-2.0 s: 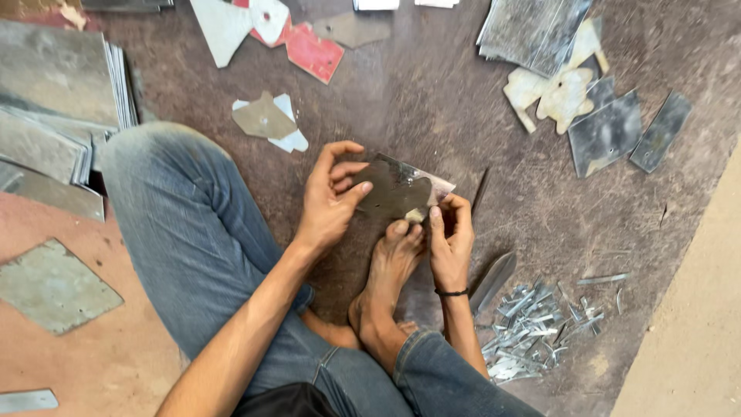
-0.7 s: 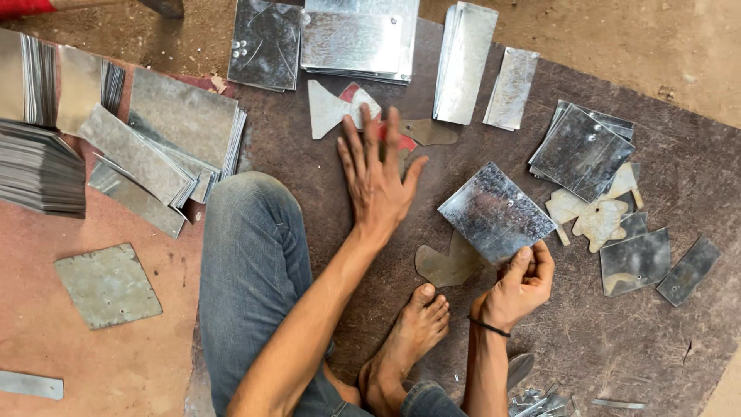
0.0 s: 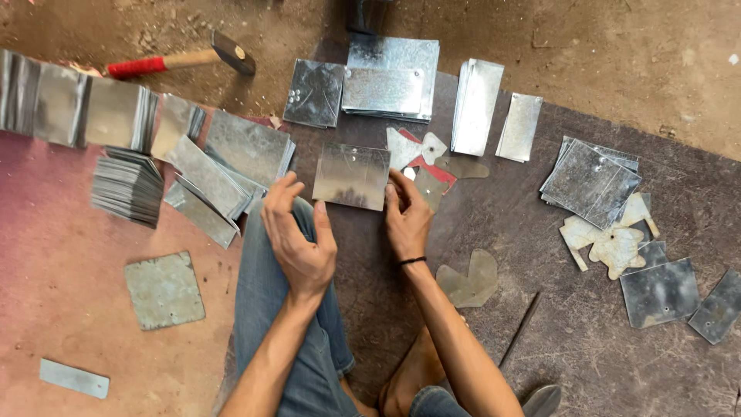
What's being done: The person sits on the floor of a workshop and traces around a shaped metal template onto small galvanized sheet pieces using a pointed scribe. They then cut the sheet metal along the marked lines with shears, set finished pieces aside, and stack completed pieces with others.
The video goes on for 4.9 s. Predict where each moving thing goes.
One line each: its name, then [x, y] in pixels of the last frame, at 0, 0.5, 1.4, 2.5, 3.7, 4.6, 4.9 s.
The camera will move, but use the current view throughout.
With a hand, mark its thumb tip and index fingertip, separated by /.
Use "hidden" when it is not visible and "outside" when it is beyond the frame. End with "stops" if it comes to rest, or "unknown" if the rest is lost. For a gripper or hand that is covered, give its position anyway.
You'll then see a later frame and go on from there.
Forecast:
dark heart-shaped metal template: [471, 284] [474, 286] [425, 243] [441, 286] [440, 285] [441, 284] [438, 300]
galvanized sheet piece: [591, 183] [591, 183] [480, 265] [449, 279] [444, 278] [443, 278] [438, 294]
left hand: [318, 204]/[298, 184] [443, 296]/[452, 260] [407, 233]/[408, 223] [431, 258]/[438, 248] [429, 258]/[431, 246] [429, 261]/[438, 239] [424, 275]/[431, 258]
right hand: [391, 186]/[392, 173] [598, 218]/[641, 219] [497, 283]/[507, 278] [476, 297]/[480, 298] [475, 295]/[479, 295] [473, 296]/[498, 281] [470, 305]/[487, 290]

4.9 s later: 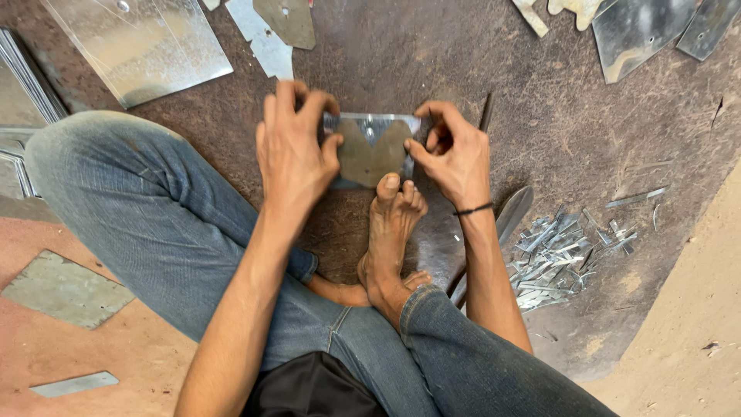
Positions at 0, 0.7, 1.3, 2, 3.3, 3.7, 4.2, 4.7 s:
galvanized sheet piece: [372, 144] [385, 152] stops
pointed metal scribe: [485, 119] [446, 123] [309, 77] [358, 44] [445, 70] [450, 109] [453, 154] [438, 228]
left hand: [335, 134]/[331, 107] [375, 198]/[369, 158] [384, 192]/[372, 180] [378, 172]/[366, 171] [387, 167]/[372, 163] [399, 170]/[388, 151] [387, 172]/[381, 165] [392, 156]/[401, 139]
right hand: [409, 143]/[421, 114] [447, 162]/[449, 156] [350, 155]/[352, 135] [366, 117]/[388, 109] [422, 127]/[445, 123] [426, 142]/[448, 146] [424, 156]/[442, 163] [413, 182]/[424, 194]

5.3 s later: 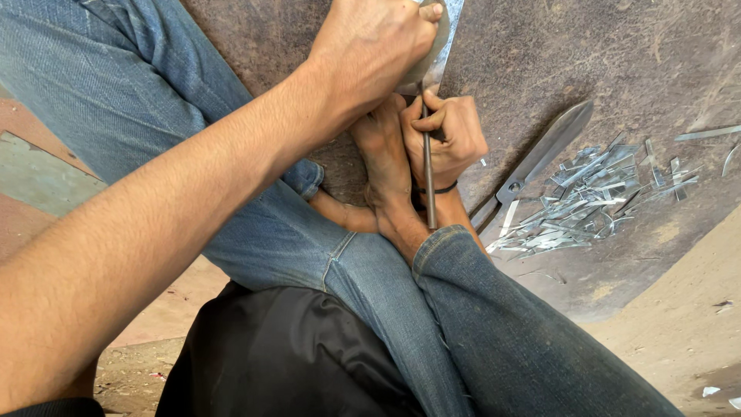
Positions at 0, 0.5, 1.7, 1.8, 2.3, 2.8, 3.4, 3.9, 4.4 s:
dark heart-shaped metal template: [426, 49] [426, 49] [426, 49] [426, 49] [426, 49] [398, 29] [406, 6] [390, 24] outside
galvanized sheet piece: [440, 41] [440, 41] [440, 41] [440, 41] [440, 41] [403, 13] outside [394, 3] outside
pointed metal scribe: [427, 160] [432, 160] [372, 111] [372, 120] [391, 145] [425, 149] [597, 25] [530, 64] [530, 64]
right hand: [413, 92]/[426, 111] [388, 109]/[406, 122] [337, 48]/[350, 67] [337, 53]/[354, 73] [352, 88]/[377, 107] [384, 106]/[402, 116] [582, 30]/[612, 30] [457, 51]/[461, 32] [420, 1]/outside

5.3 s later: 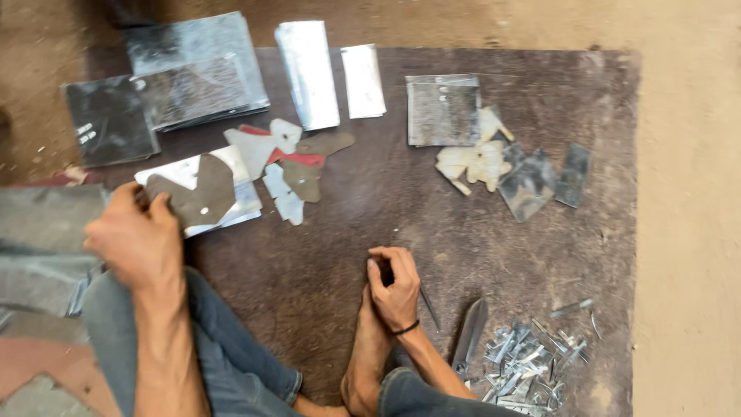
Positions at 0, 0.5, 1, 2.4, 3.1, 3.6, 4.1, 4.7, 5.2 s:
dark heart-shaped metal template: [195, 195] [203, 175] [200, 168] [340, 281] [340, 283] stops
galvanized sheet piece: [443, 111] [441, 109] [379, 227] [342, 275] [341, 277] [342, 277] [342, 277] [343, 276] [348, 281]
left hand: [161, 203]/[142, 193] [173, 182]/[158, 171] [170, 175]/[154, 163] [311, 275]/[305, 265] [311, 277]/[306, 269] [311, 276]/[306, 269] [312, 274]/[307, 270] [315, 275]/[302, 260] [315, 285]/[308, 261]
right hand: [375, 258]/[378, 250] [405, 139]/[481, 96] [346, 258]/[409, 203] [371, 266]/[375, 258] [370, 265]/[375, 259] [368, 265]/[373, 259] [368, 265]/[374, 260] [368, 263]/[377, 250] [392, 285]/[414, 266]

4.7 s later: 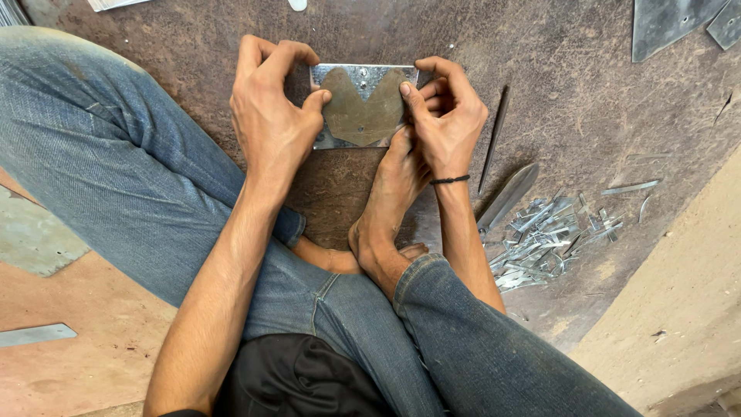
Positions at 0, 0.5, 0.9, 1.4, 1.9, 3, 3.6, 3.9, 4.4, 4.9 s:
pointed metal scribe: [493, 139] [493, 139] [491, 130] [379, 53] [371, 9] [475, 69] [491, 61] [495, 54] [489, 79] [468, 156]
left hand: [327, 91]/[309, 62] [327, 105]/[318, 64] [362, 159]/[359, 112] [362, 149]/[348, 129] [364, 137]/[345, 124] [378, 119]/[352, 118] [385, 122]/[384, 100] [386, 124]/[384, 101] [389, 127]/[380, 115] [394, 128]/[389, 122]
right hand: [406, 84]/[422, 64] [435, 121]/[473, 97] [464, 152]/[470, 146] [329, 97]/[339, 76] [328, 67]/[340, 49] [401, 79]/[422, 76] [419, 75]/[446, 73] [416, 72]/[446, 71] [419, 80]/[447, 81] [424, 125]/[442, 135]

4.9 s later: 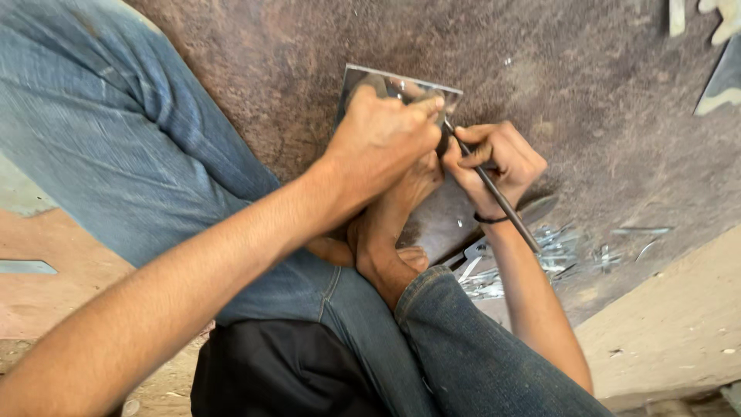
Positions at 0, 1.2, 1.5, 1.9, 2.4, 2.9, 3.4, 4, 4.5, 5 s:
dark heart-shaped metal template: [391, 102] [391, 102] [391, 102] [391, 102] [391, 102] [391, 102] [391, 102] [391, 102] [401, 113] outside
galvanized sheet piece: [399, 95] [399, 95] [399, 95] [399, 95] [399, 95] [399, 95] [399, 95] [399, 95] [410, 99] outside
pointed metal scribe: [492, 188] [408, 240] [417, 241] [423, 234] [490, 248] [396, 205] [374, 197] [397, 233] [488, 237] [553, 136]
left hand: [420, 140]/[415, 131] [418, 127]/[416, 128] [436, 133]/[426, 133] [424, 124]/[422, 122] [426, 136]/[428, 125] [340, 75]/[328, 62] [349, 91]/[315, 83] [349, 93]/[317, 89] [369, 127]/[334, 91] outside
right hand: [452, 143]/[469, 158] [397, 179]/[404, 202] [384, 182]/[400, 204] [400, 180]/[410, 203] [446, 184]/[456, 207] [359, 162]/[376, 180] [342, 142]/[355, 161] [369, 186]/[385, 203] [501, 166]/[516, 173] [547, 131]/[571, 137]

